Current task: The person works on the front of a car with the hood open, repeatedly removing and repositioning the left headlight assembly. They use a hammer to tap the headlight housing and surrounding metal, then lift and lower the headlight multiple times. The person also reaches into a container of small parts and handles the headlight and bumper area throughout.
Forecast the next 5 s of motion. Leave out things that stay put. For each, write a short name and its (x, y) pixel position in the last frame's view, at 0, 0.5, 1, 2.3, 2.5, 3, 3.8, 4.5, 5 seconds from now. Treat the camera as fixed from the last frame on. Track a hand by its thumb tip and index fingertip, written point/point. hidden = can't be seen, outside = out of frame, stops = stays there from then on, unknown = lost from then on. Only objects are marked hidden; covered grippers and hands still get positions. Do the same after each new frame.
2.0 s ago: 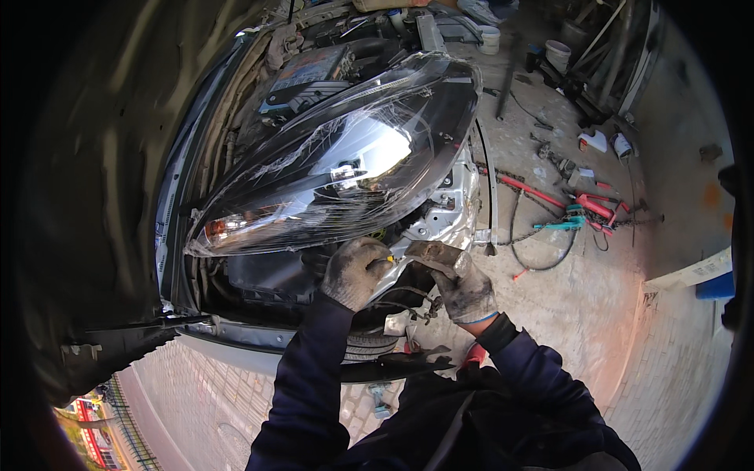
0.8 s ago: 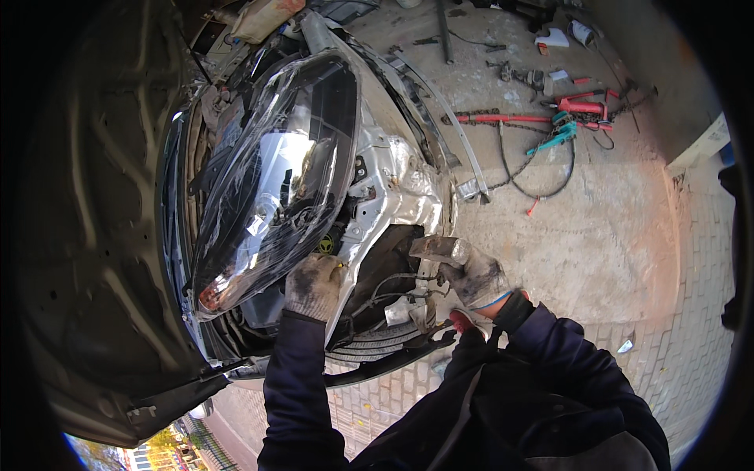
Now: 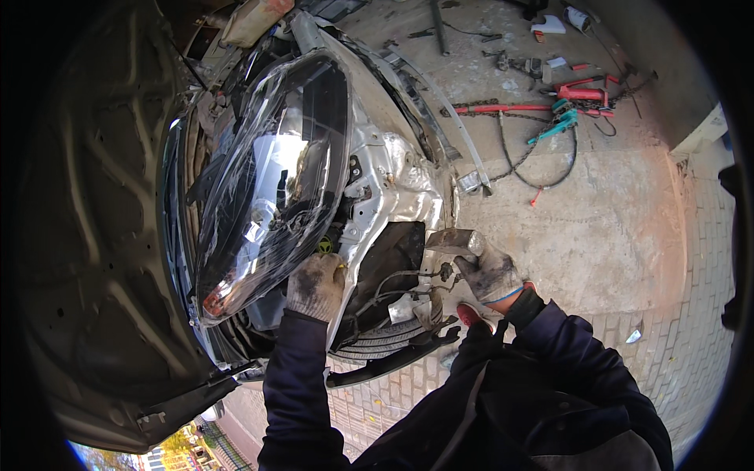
steel cross-peen hammer: (455, 243) (460, 242) (467, 241) (493, 239) (490, 241) (494, 237) (486, 237) (473, 243) (465, 256)
left hand: (339, 270)/(337, 264) (338, 270)/(337, 266) (329, 271)/(333, 267) (325, 268)/(327, 266) (324, 268)/(324, 266) (332, 265)/(328, 262) stops
right hand: (459, 261)/(457, 242) (463, 263)/(464, 245) (470, 261)/(469, 241) (490, 260)/(497, 242) (488, 262)/(495, 245) (488, 261)/(495, 243) (482, 259)/(490, 243) (469, 266)/(476, 249) (465, 280)/(470, 258)

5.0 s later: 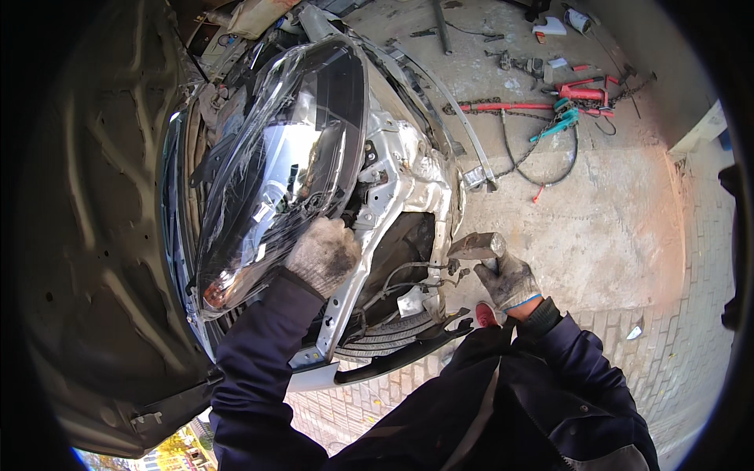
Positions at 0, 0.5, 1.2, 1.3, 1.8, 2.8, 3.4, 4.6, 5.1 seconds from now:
steel cross-peen hammer: (477, 246) (477, 252) (476, 255) (475, 255) (407, 220) (430, 219) stops
small yellow bolt: hidden (363, 250) (371, 246) (371, 246) (381, 240) (364, 257) hidden (358, 265) hidden
left hand: (346, 250)/(343, 251) (360, 257)/(354, 251) (365, 256)/(355, 242) (363, 257)/(353, 242) (367, 251)/(363, 241) (359, 261)/(352, 255) (359, 269)/(355, 261) stops
right hand: (478, 270)/(483, 248) (478, 276)/(484, 255) (475, 282)/(484, 260) (472, 280)/(481, 257) (411, 251)/(417, 229) (438, 239)/(428, 214) (439, 238)/(427, 219) (440, 234)/(431, 215) (442, 233)/(434, 213)

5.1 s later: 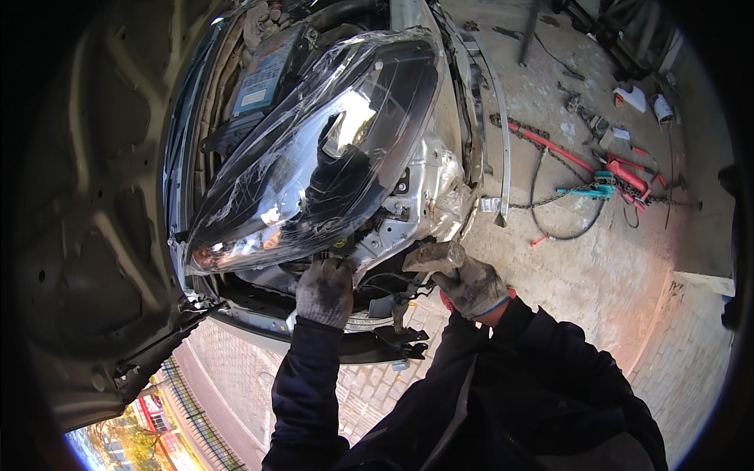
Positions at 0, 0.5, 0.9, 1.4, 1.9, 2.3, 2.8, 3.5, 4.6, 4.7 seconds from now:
steel cross-peen hammer: (434, 258) (428, 260) (431, 259) (430, 259) (431, 257) (436, 257) (500, 250) (561, 311) (561, 306) (560, 304)
left hand: (347, 272)/(348, 267) (346, 274)/(346, 266) (346, 274)/(343, 266) (339, 274)/(347, 265) (336, 274)/(342, 267) (342, 279)/(333, 264) (378, 289)/(364, 275) (409, 261)/(404, 246) (398, 267)/(395, 256) (398, 271)/(393, 259)
right hand: (436, 277)/(437, 254) (430, 280)/(428, 255) (433, 279)/(433, 256) (434, 278)/(431, 253) (433, 277)/(438, 256) (434, 276)/(445, 264) (496, 270)/(504, 260) (554, 326)/(564, 326) (553, 321)/(558, 319) (551, 320)/(559, 320)

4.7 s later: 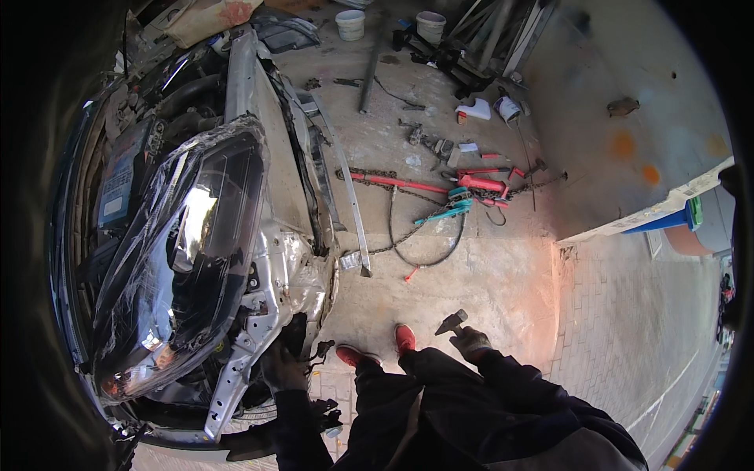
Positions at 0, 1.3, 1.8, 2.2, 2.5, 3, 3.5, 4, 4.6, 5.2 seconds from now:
steel cross-peen hammer: (451, 323) (438, 322) (445, 331) (438, 330) (441, 331) (441, 331) (439, 330) (442, 329) (453, 295) (466, 244)
left hand: (285, 352)/(276, 342) (231, 375)/(231, 370) (232, 373)/(233, 369) (231, 372)/(233, 371) (231, 371)/(233, 370) (234, 371)/(232, 366) (236, 367)/(232, 366) (237, 369)/(236, 370) (240, 375)/(238, 371) (248, 379)/(245, 372)
right hand: (450, 340)/(458, 336) (443, 338)/(452, 338) (447, 348)/(456, 344) (442, 346)/(452, 342) (443, 347)/(453, 342) (444, 348)/(454, 343) (442, 346)/(452, 342) (445, 344)/(455, 341) (451, 315)/(462, 313) (472, 259)/(480, 258)

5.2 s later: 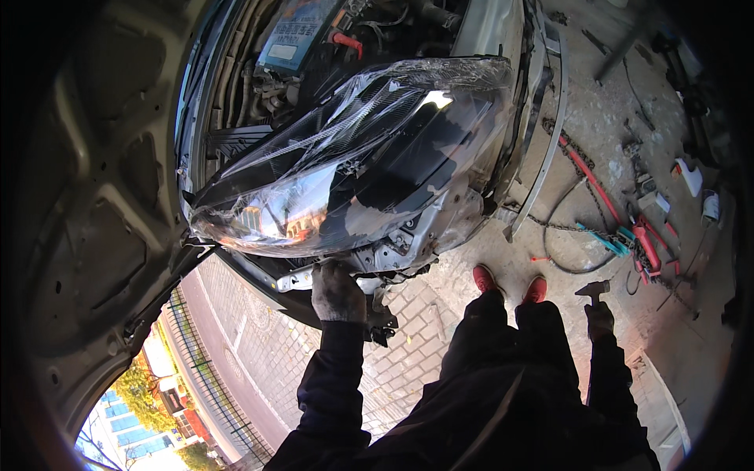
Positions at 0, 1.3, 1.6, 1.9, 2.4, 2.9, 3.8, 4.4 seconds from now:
steel cross-peen hammer: (594, 290) (370, 262) (364, 258) (361, 247) (460, 273) (551, 272) hidden hidden
left hand: (346, 273)/(347, 267) (351, 284)/(345, 266) (354, 282)/(343, 268) (355, 279)/(343, 268) (347, 343)/(342, 337) (425, 391)/(424, 389) (469, 424)/(470, 421) (529, 443)/(534, 442)
right hand: (586, 306)/(592, 311) (384, 279)/(378, 265) (379, 271)/(377, 257) (377, 263)/(370, 247) (462, 295)/(459, 285) (561, 298)/(571, 286) (595, 329)/(601, 319) (607, 315)/(609, 306)

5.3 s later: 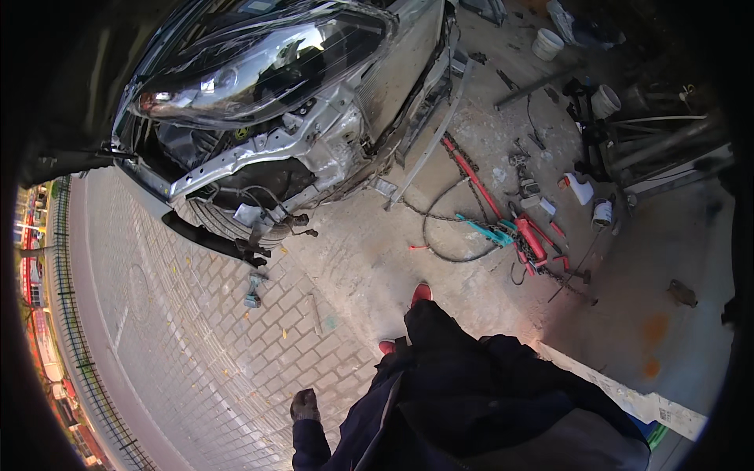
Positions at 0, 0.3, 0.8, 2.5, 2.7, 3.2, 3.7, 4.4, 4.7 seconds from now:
steel cross-peen hammer: hidden (473, 312) (494, 283) hidden hidden hidden hidden hidden hidden
left hand: (309, 392)/(308, 391) (313, 288)/(312, 279) (440, 105)/(446, 95) outside outside outside outside outside/(404, 3) (410, 1)/(405, 5)
right hand: (474, 354)/(477, 349) (478, 346)/(482, 351) (485, 308)/(486, 316) (565, 114)/(563, 115) (549, 36)/(548, 36) outside outside outside outside

